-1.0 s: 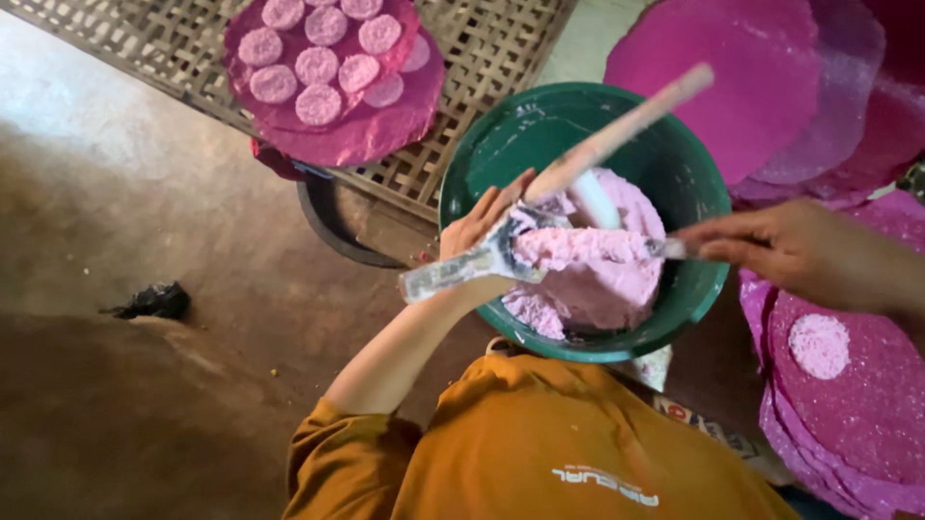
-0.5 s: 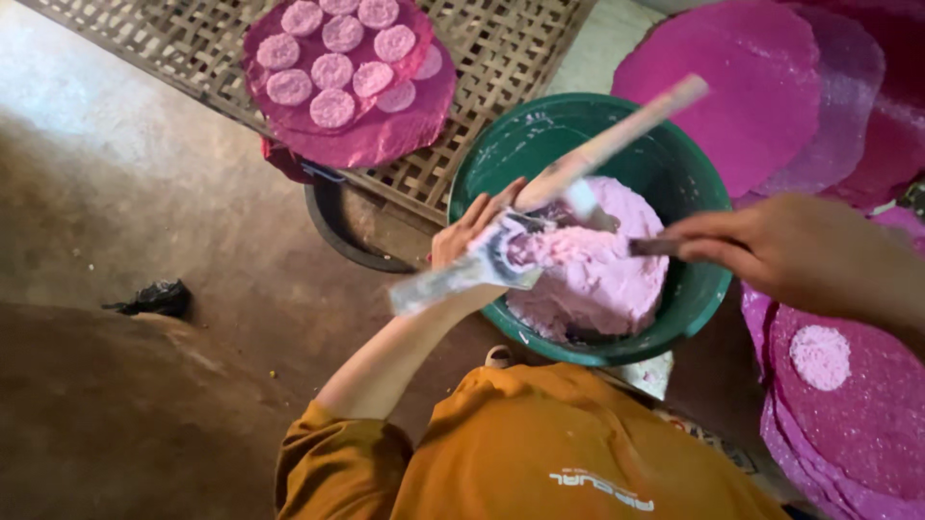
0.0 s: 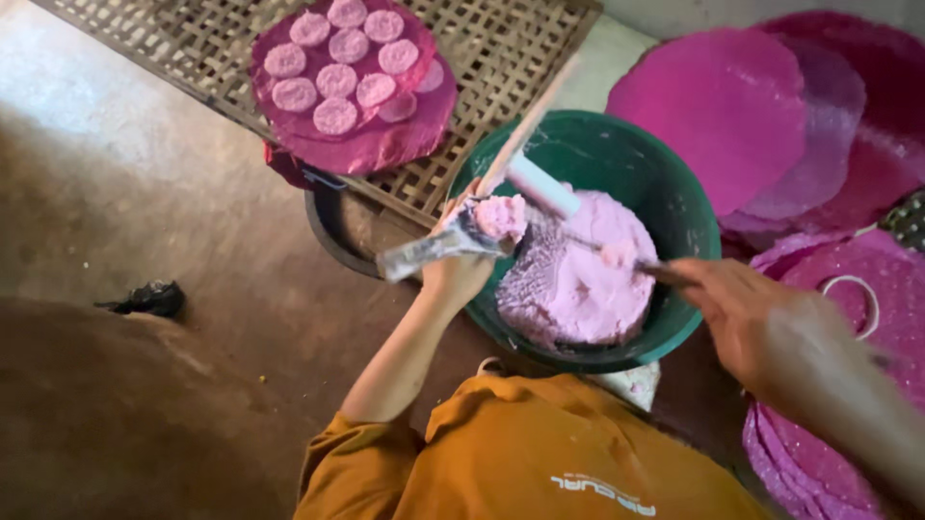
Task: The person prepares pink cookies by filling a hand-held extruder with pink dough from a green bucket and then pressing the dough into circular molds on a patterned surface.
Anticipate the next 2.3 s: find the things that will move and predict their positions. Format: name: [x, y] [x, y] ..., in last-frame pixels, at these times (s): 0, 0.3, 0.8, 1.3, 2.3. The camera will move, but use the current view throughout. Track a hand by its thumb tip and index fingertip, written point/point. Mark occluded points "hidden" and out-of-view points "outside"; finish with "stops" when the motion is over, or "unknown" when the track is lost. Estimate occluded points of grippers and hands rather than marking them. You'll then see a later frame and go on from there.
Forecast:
metal dough extruder with wooden lever: [484, 224] [490, 196] [521, 179] [531, 222] [521, 223]
spatula with wooden handle: [645, 267] [579, 277] [597, 272] [659, 240] [619, 253]
left hand: [520, 236]/[511, 195] [509, 210]/[496, 160] [530, 186]/[524, 128] [546, 227]/[540, 161] [528, 223]/[529, 180]
right hand: [680, 294]/[661, 258] [605, 307]/[593, 266] [616, 290]/[611, 258] [677, 254]/[659, 241] [673, 288]/[654, 263]

